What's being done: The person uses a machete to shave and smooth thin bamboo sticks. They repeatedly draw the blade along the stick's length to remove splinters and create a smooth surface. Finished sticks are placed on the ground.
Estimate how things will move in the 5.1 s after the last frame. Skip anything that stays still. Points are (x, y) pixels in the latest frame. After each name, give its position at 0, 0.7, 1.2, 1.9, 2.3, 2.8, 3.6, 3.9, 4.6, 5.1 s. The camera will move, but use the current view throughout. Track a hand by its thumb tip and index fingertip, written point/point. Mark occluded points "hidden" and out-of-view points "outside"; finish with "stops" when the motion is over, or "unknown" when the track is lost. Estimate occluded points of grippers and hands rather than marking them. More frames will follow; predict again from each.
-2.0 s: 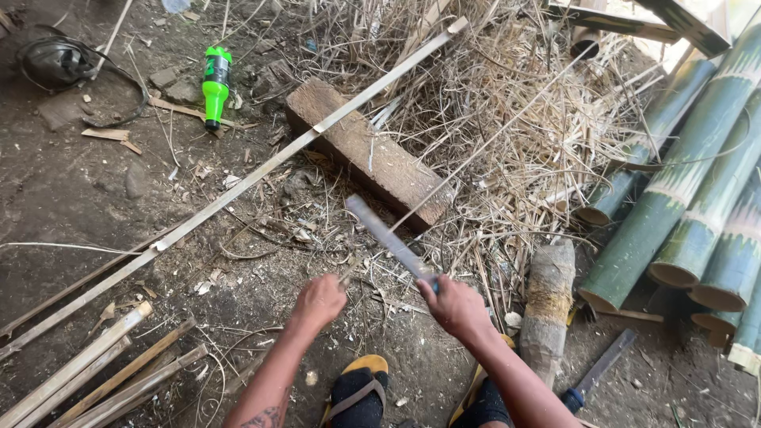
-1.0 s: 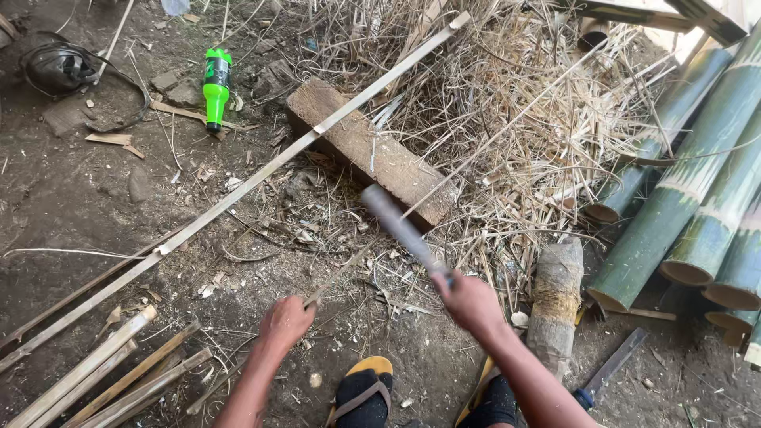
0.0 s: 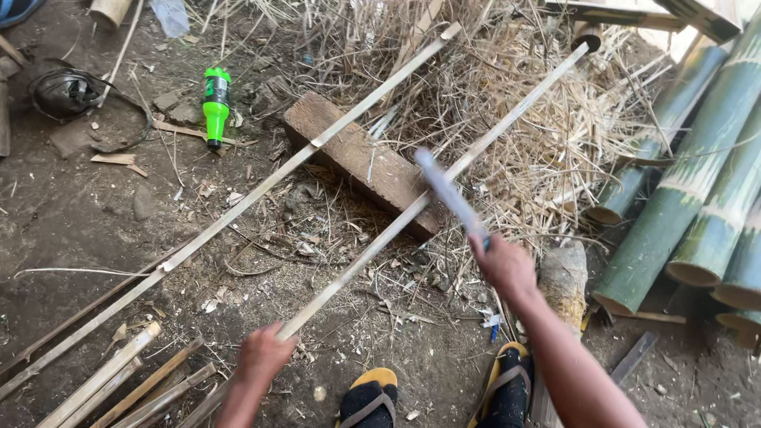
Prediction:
machete with blue handle: (458, 206) (418, 241) (426, 230) (391, 266) (394, 254) (438, 217) (400, 250) (381, 257) (444, 219) (390, 258)
thin bamboo stick: (385, 237) (403, 226) (387, 239) (385, 240) (389, 224) (354, 247) (316, 279) (320, 284) (312, 295) (305, 287)
left hand: (287, 332)/(283, 330) (319, 304)/(315, 310) (307, 336)/(305, 347) (338, 296)/(332, 306) (284, 310)/(270, 326) (290, 312)/(271, 308) (315, 281)/(310, 294) (320, 290)/(315, 308) (284, 318)/(278, 325) (306, 285)/(299, 296)
right hand: (467, 239)/(484, 260) (435, 281)/(459, 287) (447, 261)/(463, 273) (416, 298)/(433, 306) (421, 287)/(434, 289) (455, 253)/(474, 270) (428, 281)/(448, 282) (414, 296)/(424, 299) (458, 248)/(475, 256) (430, 281)/(444, 286)

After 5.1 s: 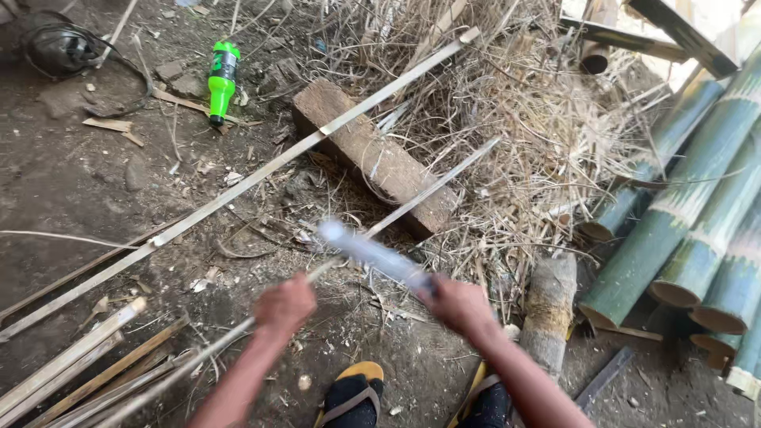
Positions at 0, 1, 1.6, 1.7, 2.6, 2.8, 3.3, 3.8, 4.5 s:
machete with blue handle: (386, 260) (422, 235) (480, 210) (455, 217) (484, 199) (461, 215) (396, 275) (408, 261) (399, 263)
thin bamboo stick: (297, 284) (237, 309) (227, 306) (241, 299) (281, 281) (312, 285) (320, 284) (274, 292) (340, 278)
left hand: (299, 281)/(291, 293) (225, 318)/(223, 321) (234, 298)/(230, 304) (253, 295)/(248, 306) (298, 277)/(293, 279) (347, 264)/(345, 268) (336, 273)/(335, 280) (285, 290)/(278, 308) (352, 269)/(351, 271)
right hand: (425, 288)/(438, 293) (462, 261)/(480, 271) (487, 249)/(505, 270) (480, 261)/(497, 264) (500, 257)/(516, 260) (471, 265)/(491, 272) (443, 300)/(462, 300) (450, 294)/(465, 289) (439, 290)/(461, 289)

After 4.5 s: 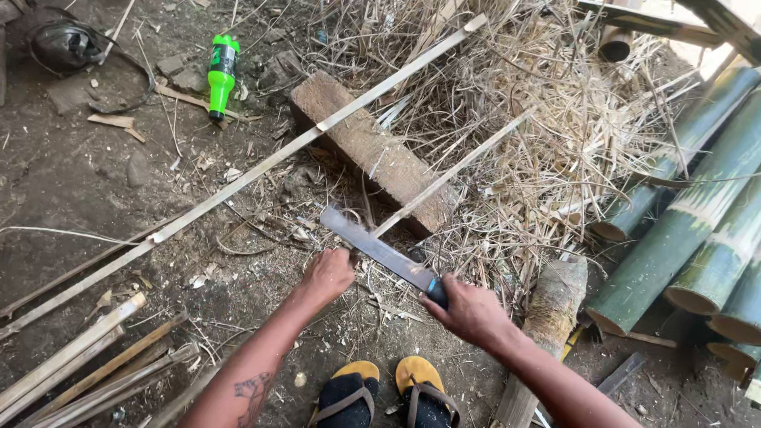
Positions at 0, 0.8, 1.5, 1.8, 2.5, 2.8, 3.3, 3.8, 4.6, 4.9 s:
machete with blue handle: (390, 258) (398, 249) (460, 206) (376, 251) (411, 231) (505, 176) (478, 186) (516, 181) (473, 209) (445, 209)
thin bamboo stick: (333, 271) (288, 272) (240, 301) (289, 280) (247, 293) (229, 299) (245, 300) (313, 205) (77, 88) (306, 227)
left hand: (345, 262)/(344, 264) (279, 277)/(275, 291) (257, 293)/(246, 305) (311, 260)/(308, 271) (252, 293)/(245, 305) (242, 302)/(230, 311) (260, 293)/(251, 293) (287, 250)/(286, 266) outside (302, 222)/(317, 228)
right hand: (429, 288)/(454, 286) (443, 280)/(462, 280) (482, 250)/(500, 260) (414, 292)/(437, 290) (455, 271)/(471, 273) (511, 224)/(533, 235) (500, 234)/(523, 236) (510, 227)/(516, 253) (473, 261)/(477, 279) (451, 267)/(474, 268)

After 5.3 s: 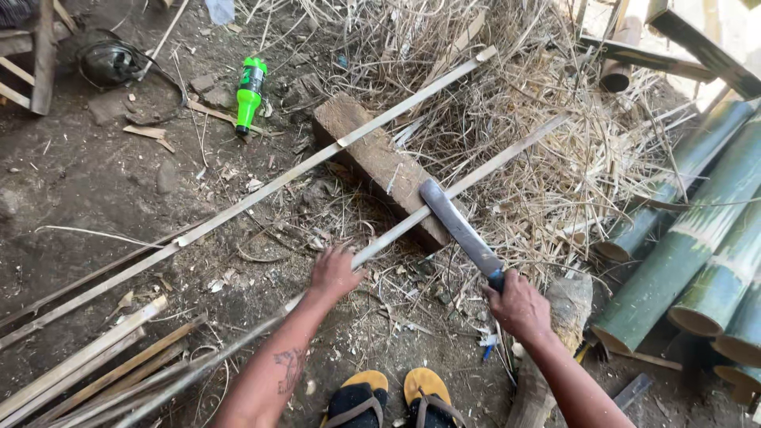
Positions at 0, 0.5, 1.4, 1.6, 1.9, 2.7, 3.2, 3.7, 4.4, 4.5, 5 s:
machete with blue handle: (466, 238) (388, 276) (390, 269) (472, 221) (374, 283) (411, 251) (395, 272) (461, 226) (433, 256) (448, 261) (460, 249)
thin bamboo stick: (351, 263) (332, 280) (313, 287) (285, 295) (304, 289) (315, 290) (280, 294) (268, 292) (298, 226) (306, 216) (302, 198)
left hand: (365, 257)/(355, 252) (328, 283)/(320, 290) (325, 280)/(319, 286) (281, 291)/(278, 281) (319, 279)/(313, 288) (347, 271)/(341, 275) (295, 277)/(291, 289) (381, 267)/(377, 264) (372, 192)/(386, 215) (370, 191)/(387, 212) (368, 170)/(382, 197)
right hand: (482, 287)/(508, 287) (430, 308)/(451, 298) (430, 301)/(449, 295) (478, 254)/(499, 255) (413, 314)/(431, 302) (435, 299)/(450, 300) (444, 301)/(459, 289) (466, 274)/(489, 274) (444, 305)/(453, 292) (458, 300)/(464, 283) (466, 294)/(475, 280)

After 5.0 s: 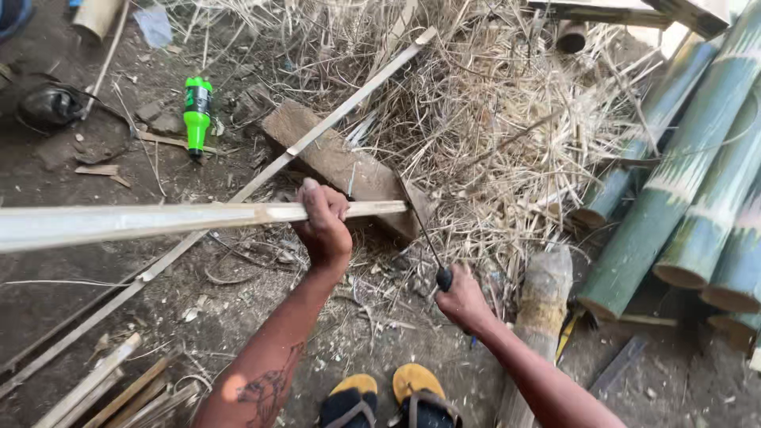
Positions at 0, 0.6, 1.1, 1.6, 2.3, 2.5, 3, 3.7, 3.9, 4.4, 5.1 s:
machete with blue handle: (427, 238) (443, 236) (418, 237) (408, 237) (371, 255) (406, 215) (448, 189) (360, 282) (458, 196) (487, 188) (375, 256)
thin bamboo stick: (238, 215) (241, 281) (269, 312) (306, 303) (274, 308) (251, 310) (223, 333) (288, 300) (237, 334) (228, 337) (282, 302)
left hand: (305, 176)/(326, 201) (301, 246)/(295, 241) (308, 301)/(296, 282) (328, 279)/(328, 280) (293, 297)/(287, 307) (267, 302)/(264, 316) (240, 328)/(235, 333) (301, 283)/(301, 296) (264, 313)/(261, 323) (234, 330)/(227, 342) (296, 282)/(295, 295)
right hand: (439, 282)/(446, 267) (437, 291)/(447, 286) (436, 292)/(456, 276) (427, 281)/(446, 290) (414, 285)/(431, 276) (437, 259)/(451, 260) (468, 230)/(487, 232) (410, 300)/(425, 296) (465, 241)/(481, 252) (493, 223)/(516, 232) (414, 286)/(432, 276)

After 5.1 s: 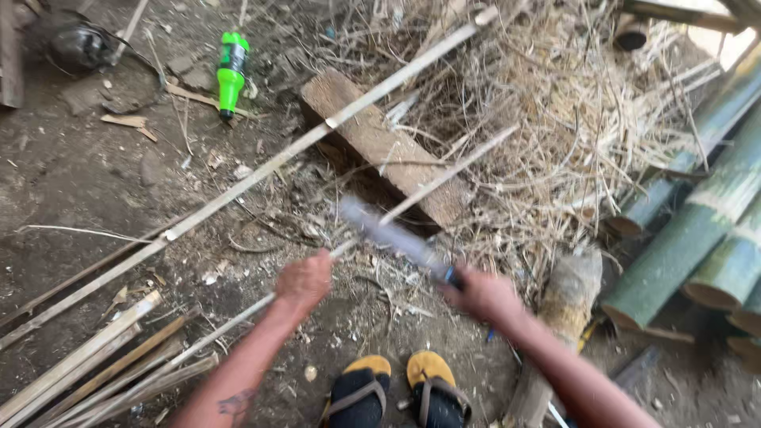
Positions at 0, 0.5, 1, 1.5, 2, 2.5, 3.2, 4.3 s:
machete with blue handle: (404, 244) (474, 199) (503, 194) (411, 235) (442, 212) (462, 208) (474, 229) (187, 309)
thin bamboo stick: (303, 277) (259, 289) (246, 289) (314, 278) (272, 282) (228, 305) (242, 294) outside
left hand: (320, 259)/(316, 272) (261, 287)/(255, 296) (255, 285)/(248, 293) (351, 256)/(345, 268) (299, 272)/(289, 285) (251, 294)/(239, 304) (356, 236)/(360, 218) (83, 398)/(74, 376)
right hand: (441, 279)/(459, 271) (495, 246)/(505, 249) (515, 241)/(527, 247) (434, 284)/(453, 281) (463, 259)/(478, 262) (483, 260)/(496, 264) (473, 263)/(478, 281) (201, 331)/(231, 335)

